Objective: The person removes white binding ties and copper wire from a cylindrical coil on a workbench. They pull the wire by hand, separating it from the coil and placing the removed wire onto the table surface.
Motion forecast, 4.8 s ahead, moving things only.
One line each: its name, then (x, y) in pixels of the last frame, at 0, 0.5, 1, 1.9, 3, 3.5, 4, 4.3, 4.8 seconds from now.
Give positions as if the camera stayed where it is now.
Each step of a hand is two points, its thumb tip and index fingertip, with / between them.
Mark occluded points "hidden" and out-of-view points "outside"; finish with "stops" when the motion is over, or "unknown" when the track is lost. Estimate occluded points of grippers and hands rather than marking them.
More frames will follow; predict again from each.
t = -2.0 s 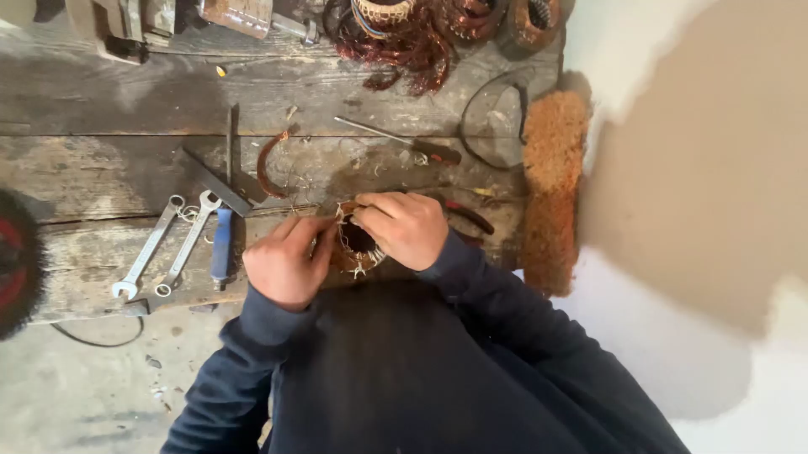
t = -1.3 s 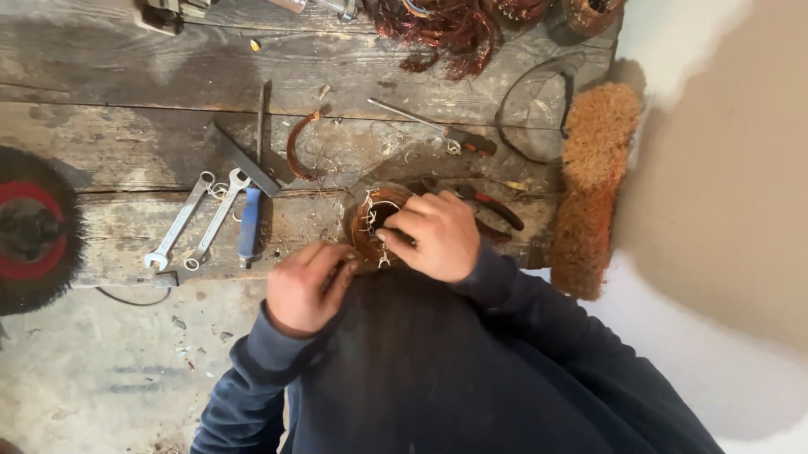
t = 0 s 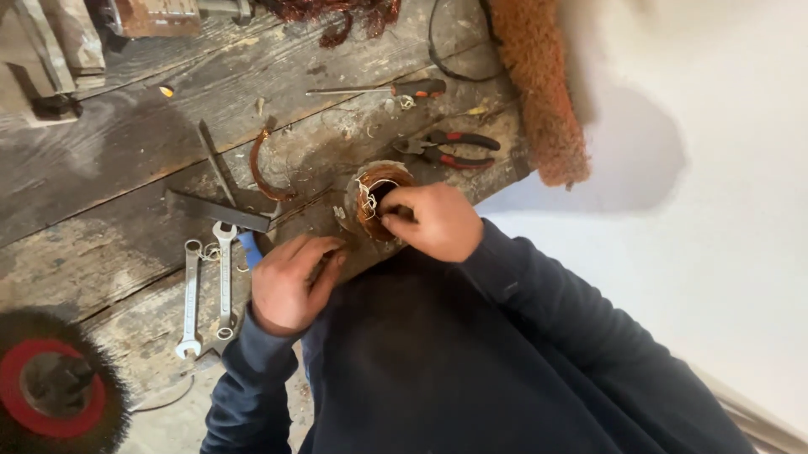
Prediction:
cylindrical copper stator coil: (383, 199) (386, 194) (383, 199) (391, 202) (406, 202) (398, 204) (394, 202) (392, 202) (397, 197)
left hand: (340, 257)/(337, 245) (333, 261)/(327, 247) (329, 258)/(326, 240) (377, 242)/(359, 172) (405, 243)/(363, 176) (388, 257)/(378, 228) (389, 250)/(390, 222) (394, 249)/(387, 222) (398, 214)/(387, 213)
right hand: (387, 223)/(385, 212) (386, 214)/(390, 211) (392, 230)/(393, 218) (384, 257)/(395, 237) (436, 221)/(438, 220) (447, 209)/(438, 203) (408, 228)/(403, 218) (394, 206)/(407, 205) (456, 192)/(452, 181)

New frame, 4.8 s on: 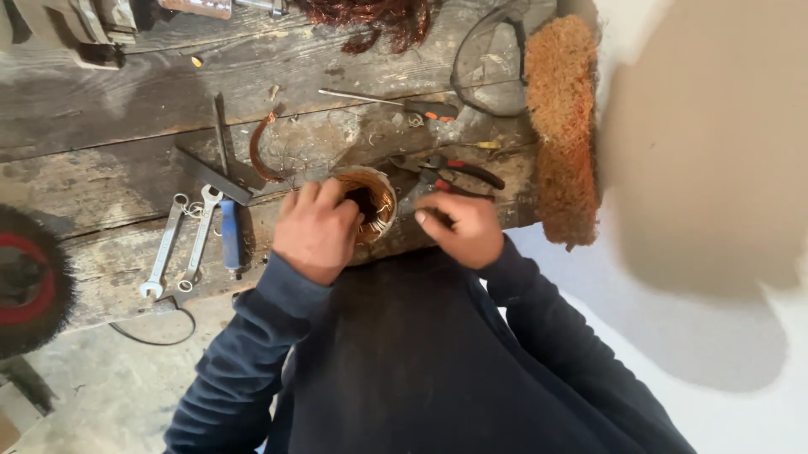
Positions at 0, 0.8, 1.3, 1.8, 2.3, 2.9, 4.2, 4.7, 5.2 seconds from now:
cylindrical copper stator coil: (361, 206) (350, 222) (347, 230) (345, 228) (346, 225) (355, 226) (345, 218) stops
screwdriver with black and orange handle: (399, 103) (399, 103) (399, 103) (399, 103) (399, 103) (400, 118) (444, 263) (429, 273) (449, 262)
left hand: (359, 222)/(350, 218) (345, 249)/(306, 201) (334, 239)/(318, 201) (344, 237)/(317, 194) (340, 226)/(316, 193) (333, 230)/(330, 221) (362, 257)/(328, 176) (356, 256)/(331, 180) (348, 248)/(352, 232)
right hand: (421, 215)/(421, 204) (392, 220)/(390, 189) (349, 215)/(364, 191) (340, 209)/(330, 177) (347, 210)/(331, 186) (428, 144)/(430, 110) (464, 278)/(447, 259) (452, 290)/(430, 269) (474, 271)/(446, 254)

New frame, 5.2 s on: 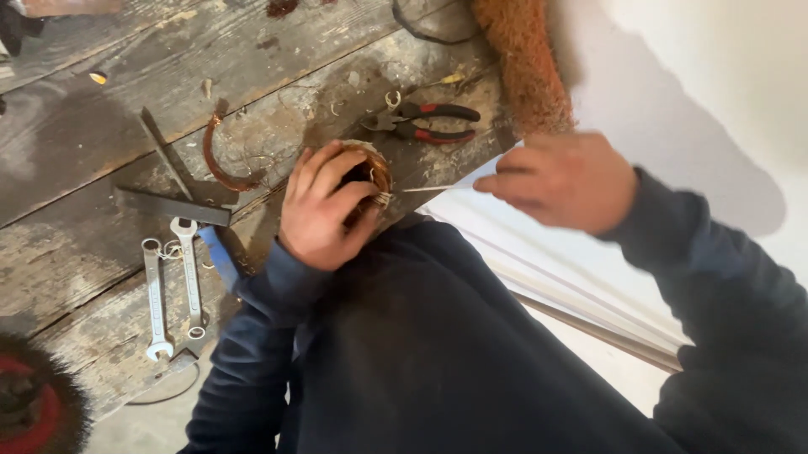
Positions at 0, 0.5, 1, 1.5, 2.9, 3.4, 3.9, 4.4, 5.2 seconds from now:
cylindrical copper stator coil: (357, 177) (380, 194) (378, 204) (380, 202) (387, 208) (384, 213) (388, 201) (372, 207) (368, 206)
screwdriver with black and orange handle: (486, 184) (443, 135) (437, 161) (443, 162) hidden (452, 198) (400, 75) (404, 69) (404, 69)
red and black cutting pliers: (422, 121) (422, 121) (422, 121) (422, 121) (422, 121) (422, 121) (422, 121) (496, 131) (453, 199)
left hand: (372, 209)/(372, 190) (365, 206)/(383, 184) (360, 208)/(376, 188) (363, 208)/(379, 184) (389, 145)/(375, 173) (395, 160)/(383, 162) (398, 249)/(397, 163) (401, 239)/(364, 178) (389, 245)/(382, 208)
right hand: (514, 185)/(480, 177) (453, 152)/(464, 105) (451, 170)/(469, 125) (438, 192)/(449, 157) (412, 230)/(430, 228) (431, 213)/(457, 201) (418, 105)/(412, 69) (473, 151)/(467, 123) (456, 220)/(443, 168)

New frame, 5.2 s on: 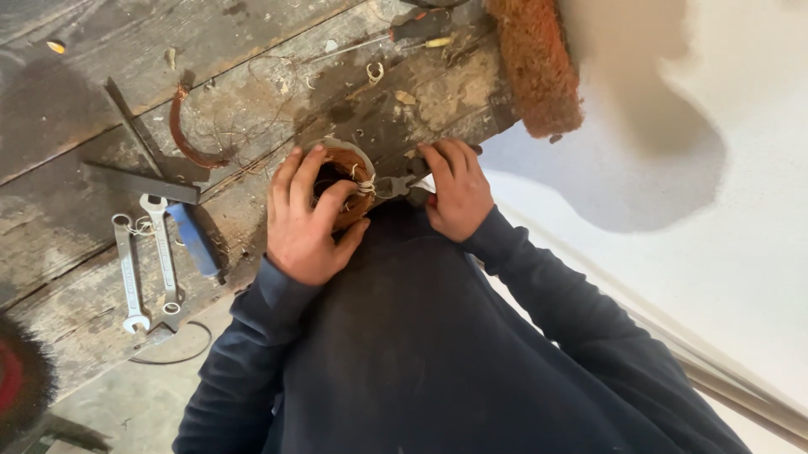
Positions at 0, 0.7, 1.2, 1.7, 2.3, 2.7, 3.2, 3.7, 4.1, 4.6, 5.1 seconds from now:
cylindrical copper stator coil: (337, 180) (332, 175) (341, 173) (352, 166) (361, 171) (364, 170) (363, 174) (370, 170) (372, 170) (367, 177) (363, 174)
red and black cutting pliers: (423, 180) (424, 162) (422, 181) (444, 114) (493, 117) stops
long white binding tie: hidden hidden hidden (379, 176) (394, 185) stops
left hand: (359, 222)/(349, 184) (348, 221)/(353, 182) (357, 208)/(355, 180) (376, 199)/(378, 180) (383, 201)/(381, 185) (391, 196)/(384, 182) (386, 202)/(376, 187) (398, 199)/(395, 181) (400, 200)/(392, 186) (382, 201)/(377, 193) (389, 194)/(382, 188)
right hand: (436, 200)/(423, 145) (428, 190)/(425, 128) (418, 207)/(420, 158) (424, 145)/(437, 97) (409, 196)/(406, 183) (411, 180)/(408, 172) (402, 193)/(402, 181) (408, 195)/(409, 183) (409, 185)/(409, 173) (413, 193)/(412, 182) (410, 199)/(404, 182)

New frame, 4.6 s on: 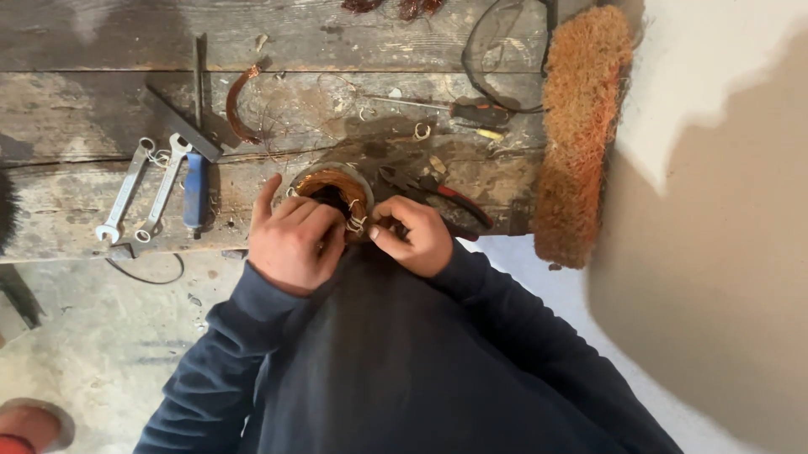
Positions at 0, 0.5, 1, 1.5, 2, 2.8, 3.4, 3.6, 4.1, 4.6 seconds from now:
cylindrical copper stator coil: (331, 202) (327, 198) (332, 200) (328, 209) (329, 210) (347, 214) (326, 213) (331, 210) (326, 215) (321, 216)
long white binding tie: (356, 223) (357, 219) (360, 219) (353, 226) (354, 230) (274, 256) (204, 279) (57, 390) hidden hidden
short white binding tie: hidden hidden hidden hidden hidden hidden hidden hidden (360, 167) (353, 90)
left hand: (338, 229)/(336, 220) (346, 225)/(342, 217) (339, 234)/(351, 217) (351, 234)/(334, 226) (342, 245)/(343, 221) (332, 239)/(337, 220) (134, 325)/(165, 322) (5, 389)/(72, 373) (236, 295)/(215, 289) (290, 213)/(290, 190)
right hand: (373, 231)/(377, 220) (367, 236)/(369, 218) (367, 229)/(371, 219) (368, 228)/(371, 219) (366, 228)/(371, 213) (342, 255)/(356, 169) (355, 245)/(350, 195) (345, 229)/(337, 211) (341, 187)/(349, 185) (340, 193)/(346, 183)

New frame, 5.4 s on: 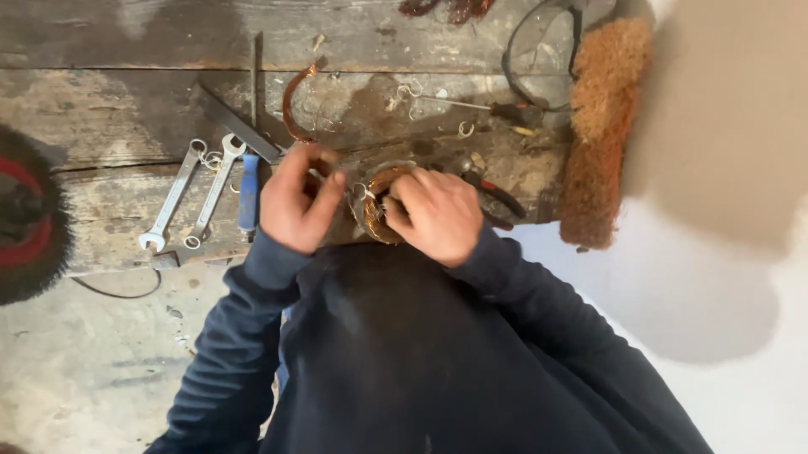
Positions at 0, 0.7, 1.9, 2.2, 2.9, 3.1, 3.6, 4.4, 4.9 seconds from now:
left hand: (341, 176)/(332, 166) (364, 190)/(355, 183) (351, 199)/(365, 170) (364, 197)/(361, 184) (343, 207)/(337, 214) (358, 210)/(357, 224) (360, 198)/(364, 184) (362, 208)/(362, 189) (352, 207)/(353, 189)
right hand: (386, 203)/(403, 196) (404, 214)/(407, 195) (398, 196)/(395, 177) (391, 203)/(388, 179) (351, 242)/(376, 152) (357, 227)/(375, 156) (382, 209)/(390, 199) (397, 219)/(398, 200) (371, 199)/(371, 174)

